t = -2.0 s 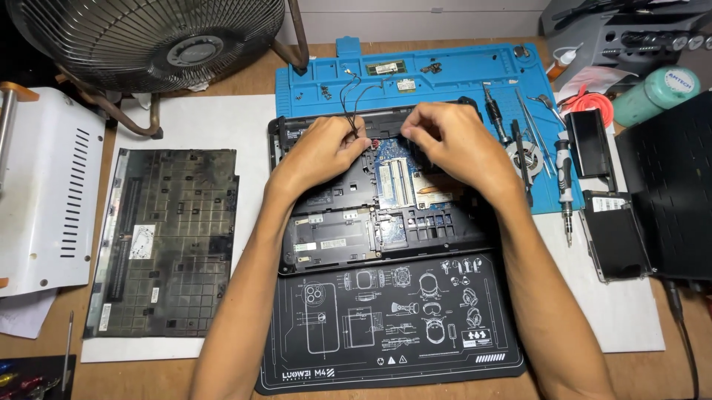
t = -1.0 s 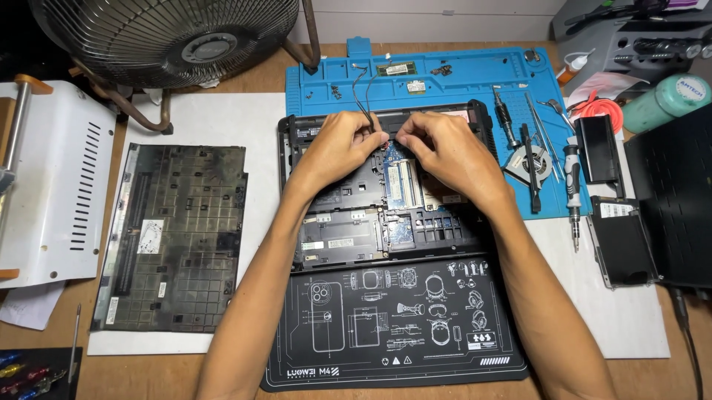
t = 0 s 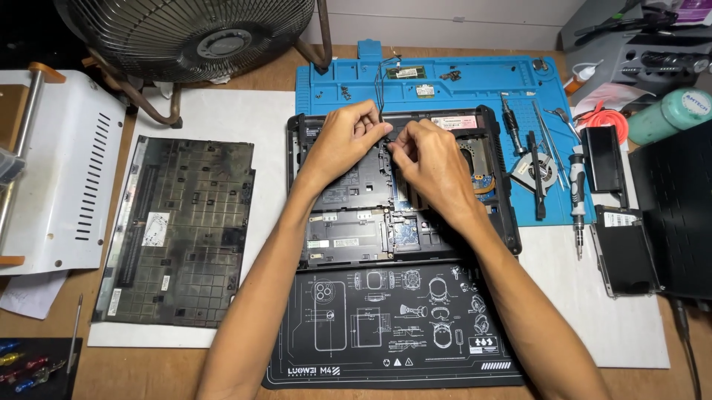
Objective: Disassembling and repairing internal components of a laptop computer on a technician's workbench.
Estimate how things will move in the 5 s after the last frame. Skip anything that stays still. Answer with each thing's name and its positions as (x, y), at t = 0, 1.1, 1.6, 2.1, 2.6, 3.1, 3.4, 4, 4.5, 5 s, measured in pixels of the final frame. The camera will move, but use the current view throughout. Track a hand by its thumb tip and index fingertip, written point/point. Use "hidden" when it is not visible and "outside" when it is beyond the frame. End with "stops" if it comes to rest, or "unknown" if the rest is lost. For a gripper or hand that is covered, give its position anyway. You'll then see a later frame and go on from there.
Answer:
left hand: (386, 129)/(380, 132) (383, 129)/(378, 132) (382, 128)/(378, 132) (382, 128)/(379, 132) (381, 130)/(377, 133) (385, 132)/(382, 134) (386, 144)/(385, 135) (383, 132)/(383, 133) (386, 140)/(388, 135) (385, 143)/(388, 134)
right hand: (395, 148)/(402, 153) (393, 145)/(400, 149) (393, 147)/(399, 152) (393, 150)/(399, 153) (389, 149)/(397, 152) (394, 143)/(396, 147) (396, 142)/(399, 147) (398, 144)/(395, 138) (412, 125)/(402, 120) (460, 100)/(459, 91)

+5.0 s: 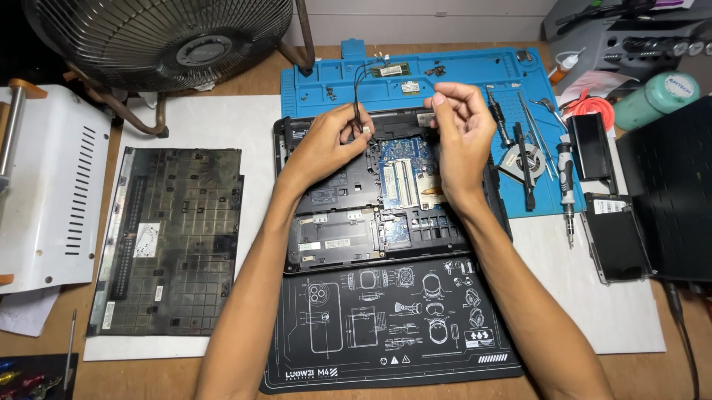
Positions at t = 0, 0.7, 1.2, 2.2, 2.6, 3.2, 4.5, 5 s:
black and silver precision screwdriver: (565, 182) (565, 182) (565, 182) (565, 182) (565, 182) (565, 175) (500, 130) (481, 130)
left hand: (368, 141)/(370, 132) (379, 131)/(373, 133) stops
right hand: (439, 95)/(437, 86) (571, 118)/(568, 120) (546, 123)/(550, 121) (512, 122)/(512, 128) (567, 133)/(569, 132) (557, 148)/(565, 144) (503, 132)/(508, 115) (490, 130)/(495, 112)

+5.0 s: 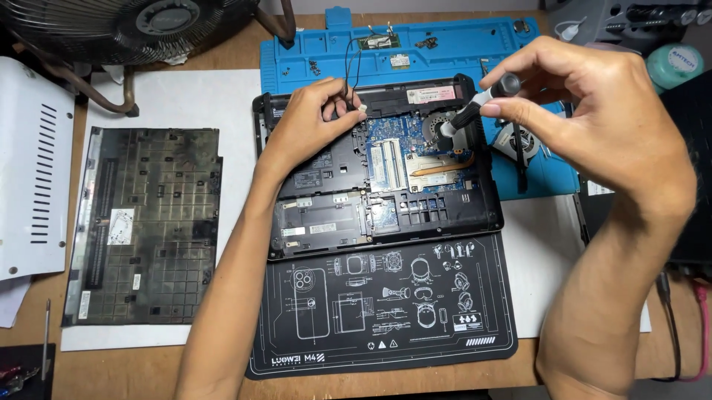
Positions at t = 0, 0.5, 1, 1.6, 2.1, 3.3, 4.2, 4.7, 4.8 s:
thin black wires with white connector: (350, 77) (351, 75) (350, 76) (352, 75) (353, 75) (374, 91) stops
black and silver precision screwdriver: (473, 109) (477, 87) (465, 83) (467, 78) (474, 74) (467, 66) (466, 70) (466, 76) (466, 78)
left hand: (365, 114)/(355, 115) (366, 114)/(354, 114) (365, 115)/(353, 117) (366, 114)/(348, 118) (365, 115)/(353, 117) (218, 41)/(287, 67) (235, 42)/(295, 71) (241, 41)/(298, 71) (243, 41)/(301, 70)
right hand: (484, 109)/(489, 88) (492, 80)/(497, 63) (478, 72)/(484, 57) (464, 70)/(494, 58) (479, 61)/(488, 50) (462, 54)/(472, 47) (464, 59)/(468, 47) (449, 71)/(468, 60) (447, 69)/(465, 58)

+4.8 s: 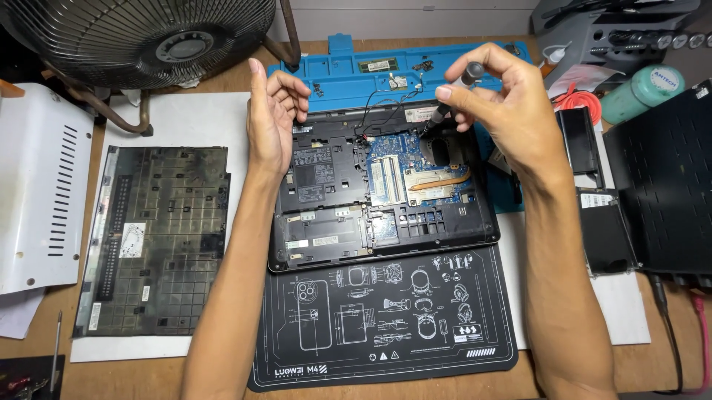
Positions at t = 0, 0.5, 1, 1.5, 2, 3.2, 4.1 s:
black and silver precision screwdriver: (454, 98) (453, 93) (450, 91) (454, 97) (450, 92) (468, 88) (532, 59)
left hand: (252, 67)/(304, 92) (252, 67)/(304, 93) (252, 68)/(304, 92) (264, 67)/(306, 97) (375, 149)/(341, 181) (413, 158)/(409, 141) (332, 132)/(319, 135)
right hand: (437, 90)/(454, 80) (447, 88)/(459, 59) (444, 97)/(446, 75) (430, 103)/(444, 96) (441, 94)/(449, 68) (471, 86)/(469, 66) (545, 43)/(554, 26)

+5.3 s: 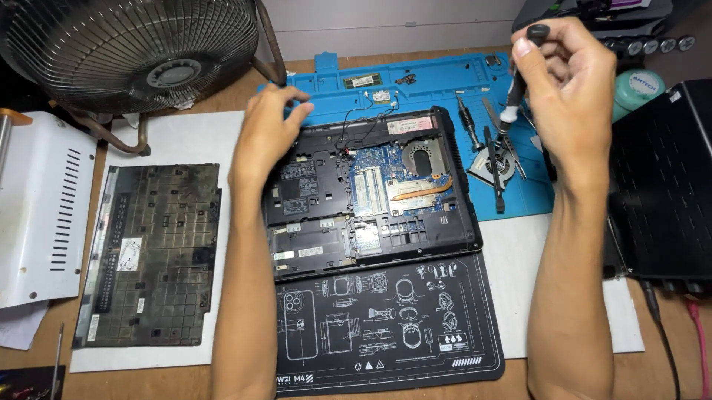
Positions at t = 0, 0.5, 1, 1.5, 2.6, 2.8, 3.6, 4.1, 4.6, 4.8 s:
black and silver precision screwdriver: (520, 82) (459, 123) (454, 131) (455, 137) (483, 72) (481, 72) (473, 69) (467, 74) (469, 70) (474, 70)
left hand: (308, 107)/(309, 100) (270, 131)/(273, 134) (264, 134)/(271, 130) (269, 136)/(276, 137) (457, 237)/(434, 226) (449, 218)/(447, 185) (441, 224)/(436, 186) stops
right hand: (518, 44)/(514, 35) (435, 139)/(449, 108) (439, 145)/(462, 140) (438, 156)/(467, 152) (479, 70)/(493, 53) (476, 72)/(486, 55) (459, 63)/(500, 36) (480, 56)/(491, 43) (461, 59)/(494, 41) (466, 57)/(503, 36)

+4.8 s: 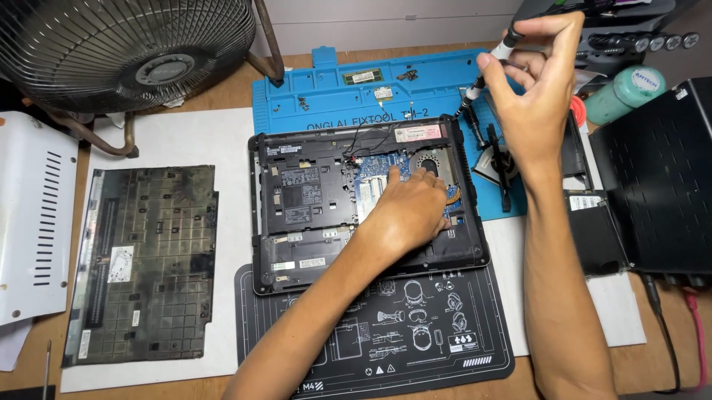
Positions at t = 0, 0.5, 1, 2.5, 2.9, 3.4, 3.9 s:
left hand: (447, 223)/(441, 183) (449, 223)/(441, 186) (448, 224)/(439, 187) (445, 223)/(435, 195) (449, 223)/(430, 205) (449, 214)/(431, 203) (446, 206)/(428, 196)
right hand: (481, 55)/(522, 33) (498, 61)/(523, 35) (496, 64)/(520, 39) (487, 64)/(514, 35) (475, 67)/(516, 34) (479, 69)/(515, 36) (483, 69)/(517, 33)

